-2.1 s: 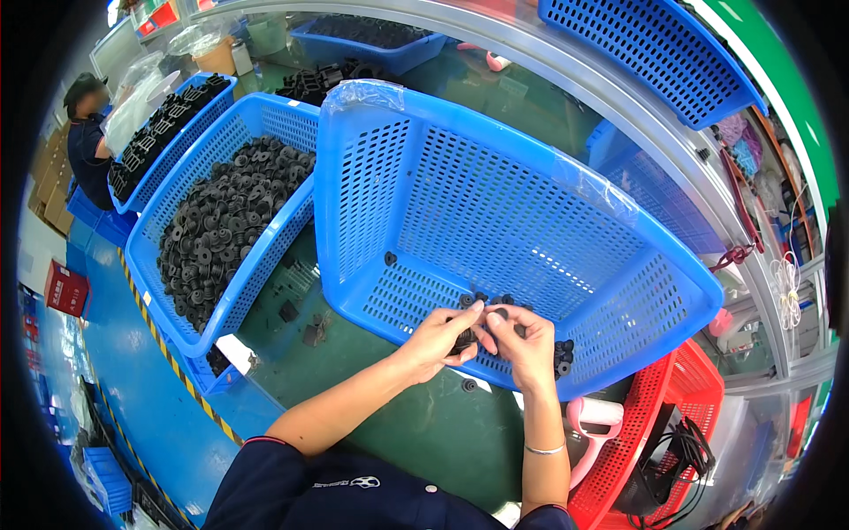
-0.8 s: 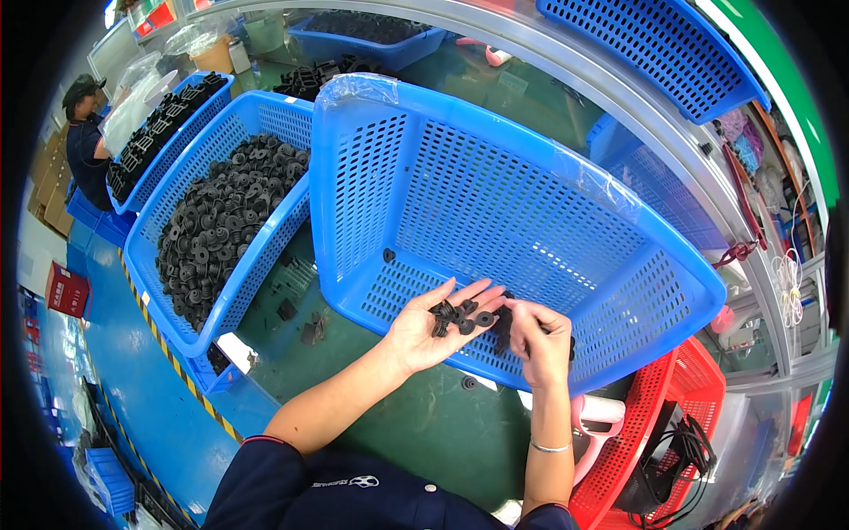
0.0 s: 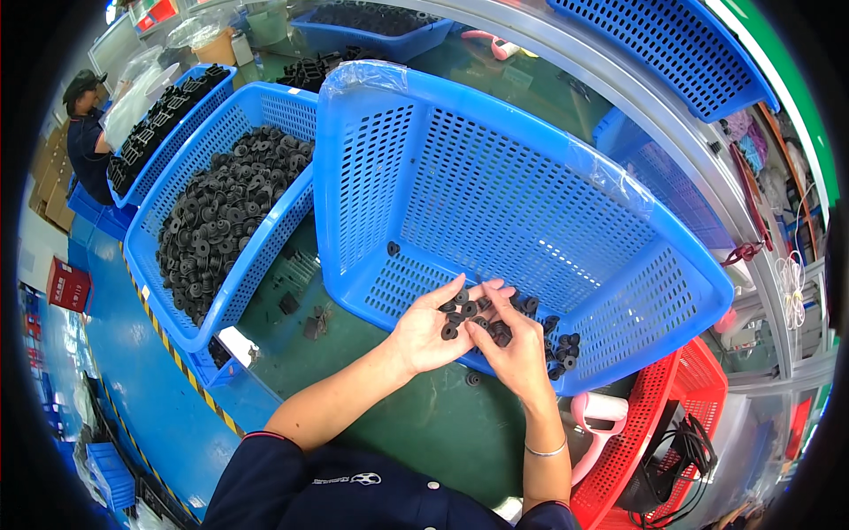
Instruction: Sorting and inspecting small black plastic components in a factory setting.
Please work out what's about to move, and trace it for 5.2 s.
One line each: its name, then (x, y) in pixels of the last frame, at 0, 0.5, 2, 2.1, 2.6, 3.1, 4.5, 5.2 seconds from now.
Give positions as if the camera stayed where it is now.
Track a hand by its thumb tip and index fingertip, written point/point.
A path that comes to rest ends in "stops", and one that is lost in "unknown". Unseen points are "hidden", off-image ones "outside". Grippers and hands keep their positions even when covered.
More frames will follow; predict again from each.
small black plastic disc: (393, 248) (393, 248) (393, 248) (393, 248) (393, 248) (393, 248) (393, 248) (427, 261)
left hand: (460, 275)/(501, 281) (459, 275)/(503, 279) (469, 282)/(500, 278) (472, 292)/(496, 283) (467, 289)/(496, 292) (486, 300)/(495, 301) (226, 178)/(211, 151) (407, 260)/(412, 248)
right hand: (472, 327)/(488, 288) (567, 300)/(544, 289) (514, 302)/(506, 311) (527, 297)/(515, 304) (466, 311)/(478, 311) (472, 324)/(477, 313) (477, 377)/(482, 374) (536, 308)/(539, 302)

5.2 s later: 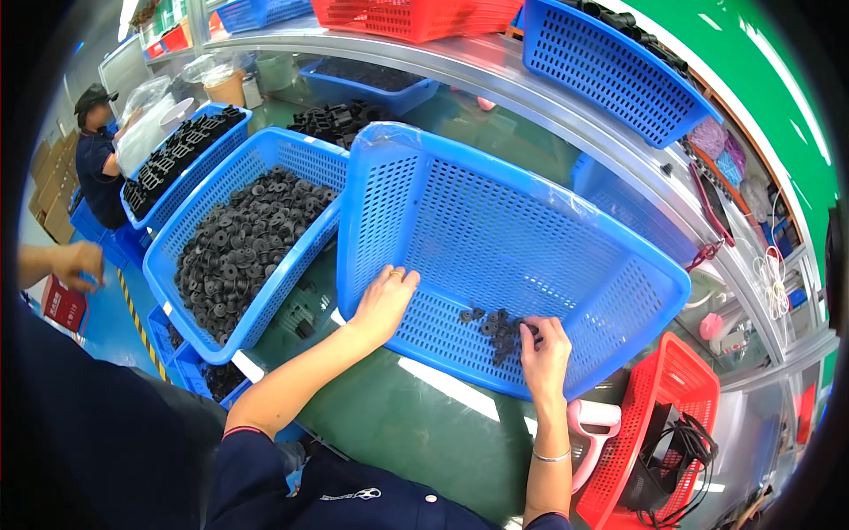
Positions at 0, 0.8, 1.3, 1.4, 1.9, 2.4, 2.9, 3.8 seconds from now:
small black plastic disc: (430, 291) (467, 303) hidden hidden hidden hidden hidden hidden
left hand: (409, 293)/(413, 281) (464, 291)/(465, 296) (464, 308)/(460, 301) (460, 312)/(454, 305) outside (483, 340)/(468, 306) (493, 343)/(479, 322) (461, 321)/(495, 327)
right hand: (526, 328)/(528, 322) (527, 326)/(523, 319) (512, 323)/(514, 326) (511, 324)/(513, 327) (506, 317)/(505, 320) (500, 353)/(518, 349) (493, 358)/(509, 356) (490, 351)/(494, 335)

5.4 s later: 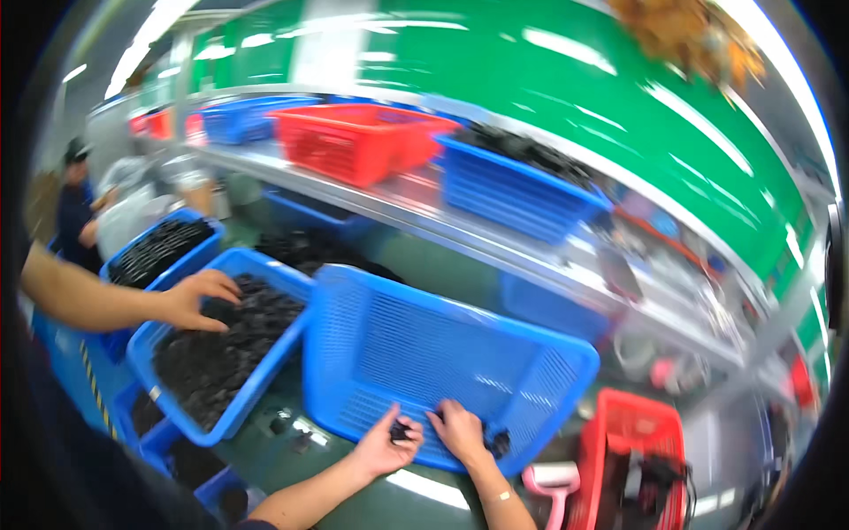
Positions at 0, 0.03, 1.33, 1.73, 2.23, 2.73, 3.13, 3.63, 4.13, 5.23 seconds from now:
small handful of black plastic discs: (399, 431) (406, 432) (410, 446) (439, 450) (406, 413) (438, 415) (427, 413) (422, 405) (207, 322) hidden
handful of black plastic discs: hidden hidden (472, 424) (462, 428) (463, 426) (461, 431) (462, 432) (465, 432) (462, 433) (441, 436)
left hand: (397, 403)/(401, 422) (400, 403)/(404, 422) (409, 422)/(415, 439) (463, 454)/(467, 436) (411, 392)/(422, 399) (452, 418)/(450, 400) (445, 413)/(446, 406) (421, 397)/(433, 398) (217, 327)/(206, 306) (432, 414)/(455, 408)
right hand: (433, 413)/(445, 410) (436, 413)/(448, 411) (481, 409)/(469, 393) (477, 412)/(460, 399) (480, 411)/(460, 393) (475, 408)/(450, 393) (476, 408)/(451, 393) (477, 408)/(453, 395) (474, 410)/(451, 397) (511, 399)/(477, 398)

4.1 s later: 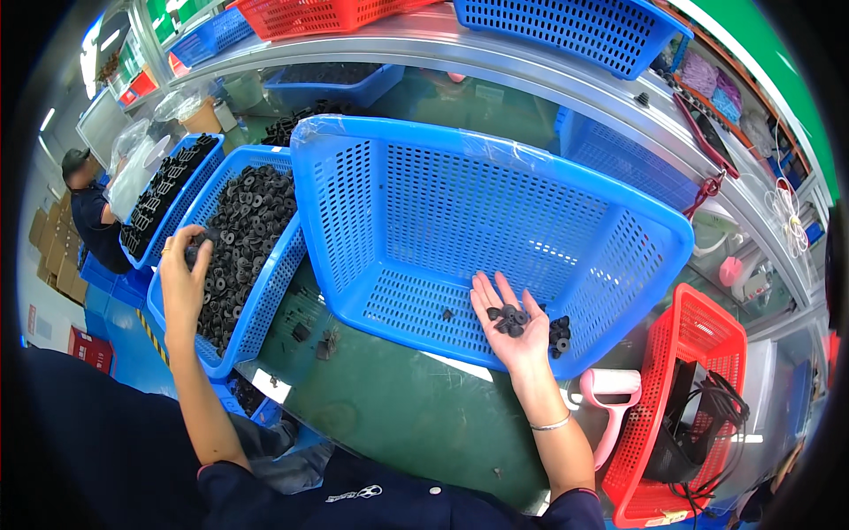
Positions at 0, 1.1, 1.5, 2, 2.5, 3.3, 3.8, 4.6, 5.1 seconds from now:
handful of black plastic discs: (509, 319) (484, 326) (475, 324) (468, 331) (456, 332) (455, 334) (455, 335) (464, 339) (467, 343)
handful of black plastic discs: (558, 337) (558, 337) (558, 337) hidden hidden hidden hidden (549, 318) (541, 315)
left hand: (210, 246)/(195, 228) (472, 298)/(500, 289) (458, 295)/(496, 286) (451, 306)/(486, 294) (446, 311)/(474, 302) (443, 314)/(464, 304) (443, 314)/(464, 304) (454, 321)/(472, 313) (458, 323)/(485, 309)
right hand: (524, 290)/(496, 273) (568, 282)/(525, 278) (528, 294)/(522, 285) (494, 323)/(494, 315) (530, 299)/(535, 288) (530, 320)/(545, 318) (529, 328)/(546, 315) (535, 304)/(538, 307) (562, 292)/(540, 270)

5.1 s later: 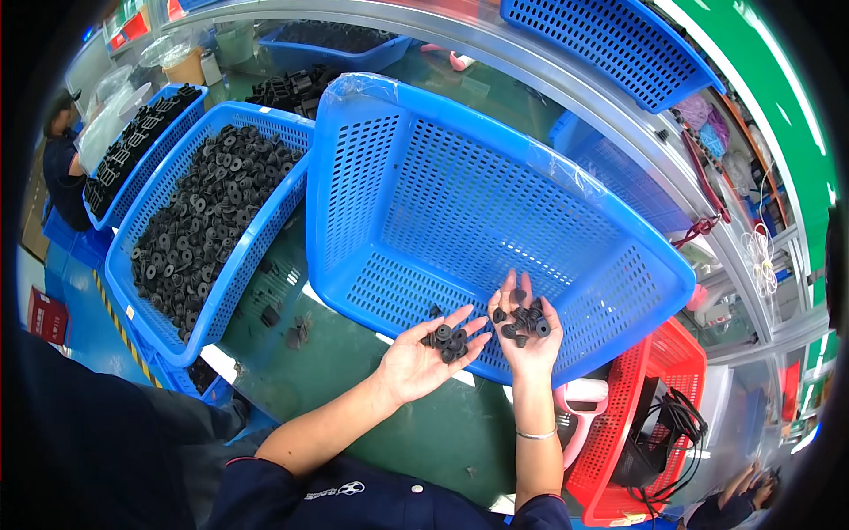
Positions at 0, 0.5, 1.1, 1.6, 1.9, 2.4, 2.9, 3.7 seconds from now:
handful of black plastic discs: (523, 319) (521, 324) (516, 322) (496, 324) (499, 324) (510, 321) (512, 317) hidden
left hand: (441, 320)/(469, 308) (449, 325)/(479, 312) (445, 323)/(474, 310) (445, 319)/(475, 309) (444, 318)/(474, 308) (441, 315)/(470, 302) (440, 315)/(465, 302) (435, 309)/(460, 294)
right hand: (546, 300)/(526, 275) (542, 305)/(527, 284) (536, 303)/(519, 276) (522, 292)/(497, 315) (527, 294)/(506, 317) (536, 295)/(508, 314) (528, 298)/(495, 318) (474, 344)/(483, 308)

